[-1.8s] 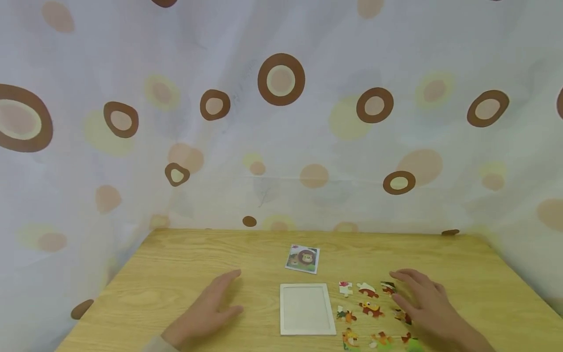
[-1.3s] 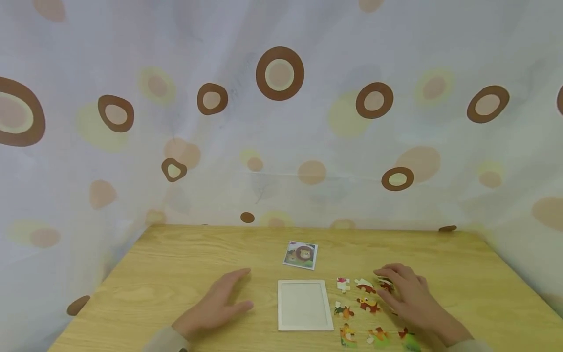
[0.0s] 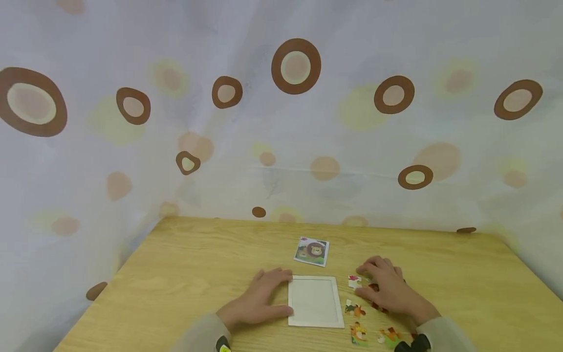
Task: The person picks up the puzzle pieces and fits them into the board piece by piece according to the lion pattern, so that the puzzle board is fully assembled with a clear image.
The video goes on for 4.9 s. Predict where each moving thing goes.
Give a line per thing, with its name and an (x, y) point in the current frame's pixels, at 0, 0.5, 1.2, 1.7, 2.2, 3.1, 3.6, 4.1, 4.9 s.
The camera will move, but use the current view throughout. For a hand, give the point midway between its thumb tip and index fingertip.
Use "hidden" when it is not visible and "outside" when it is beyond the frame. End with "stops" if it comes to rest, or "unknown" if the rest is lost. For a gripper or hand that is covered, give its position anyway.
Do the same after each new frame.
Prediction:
white corner puzzle piece with pink mark: (355, 282) (355, 281) (351, 279) (334, 280) (317, 285) (300, 285) stops
right hand: (357, 276) (357, 279) (355, 272) (338, 271) (321, 275) (306, 276) (304, 274) (303, 278) (304, 279)

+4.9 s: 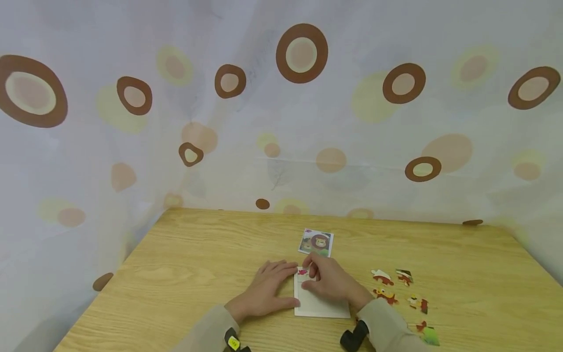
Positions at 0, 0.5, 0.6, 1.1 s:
right hand: (309, 272) (315, 271) (318, 272) (344, 267)

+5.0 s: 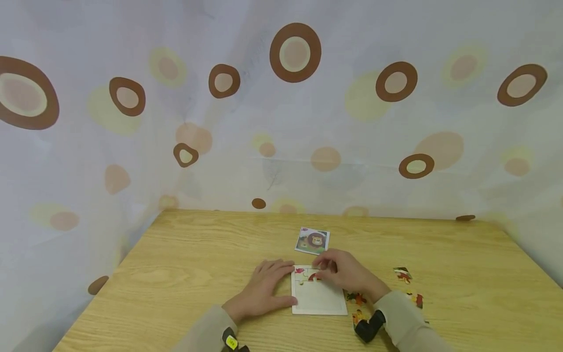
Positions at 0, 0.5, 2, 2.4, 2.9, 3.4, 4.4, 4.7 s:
dark green and brown corner puzzle piece: (402, 274) (402, 274) (402, 274) (402, 274) (402, 272) (405, 271) (358, 262) (343, 269)
right hand: (319, 266) (316, 270) (368, 255) (389, 256) (402, 268) (404, 269) (360, 254) (346, 260)

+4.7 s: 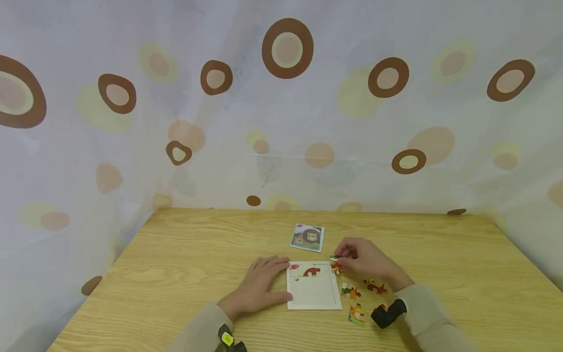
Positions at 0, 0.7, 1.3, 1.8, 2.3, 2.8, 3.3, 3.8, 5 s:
dark green and brown corner puzzle piece: (337, 264) (323, 271) stops
green and orange edge puzzle piece: (350, 290) (350, 290) (350, 290) (350, 290) (350, 290) (347, 287) (345, 280) (331, 274) (299, 281)
right hand: (340, 256) (327, 262) (327, 262) (328, 259) (353, 270) (349, 285) (349, 276) (337, 264) (304, 274)

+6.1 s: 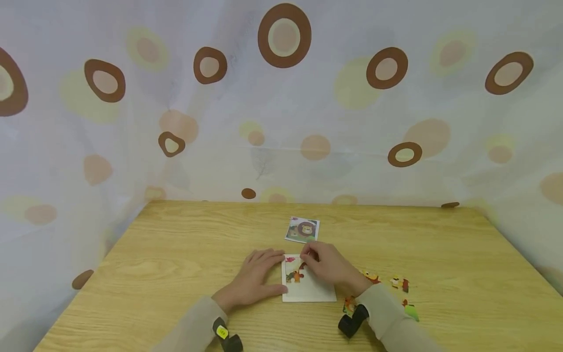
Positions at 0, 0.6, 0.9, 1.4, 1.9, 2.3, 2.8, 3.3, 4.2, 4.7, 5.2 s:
brown and yellow lion center puzzle piece: (371, 278) (371, 278) (371, 278) (368, 277) (367, 275) (354, 265) (328, 266) (315, 269) (308, 274) stops
right hand: (307, 256) (335, 247) (351, 247) (370, 269) (369, 273) (357, 260) (334, 261) (322, 265) (313, 266) (313, 267) (315, 263)

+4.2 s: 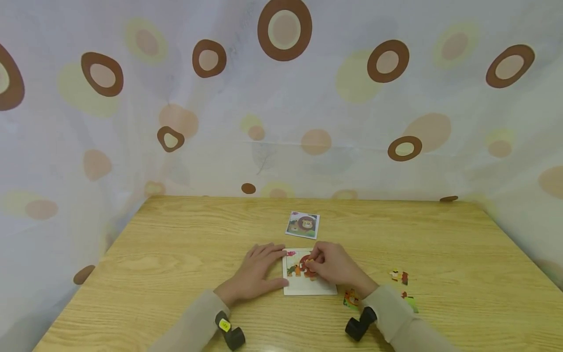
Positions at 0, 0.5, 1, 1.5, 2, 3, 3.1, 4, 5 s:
lion cheek and mane edge puzzle piece: (399, 277) (399, 277) (399, 277) (399, 277) (399, 277) (388, 268) (382, 265) (328, 266) (321, 266)
right hand: (314, 260) (313, 262) (316, 257) (337, 249) (378, 255) (389, 265) (381, 260) (332, 257) (323, 258)

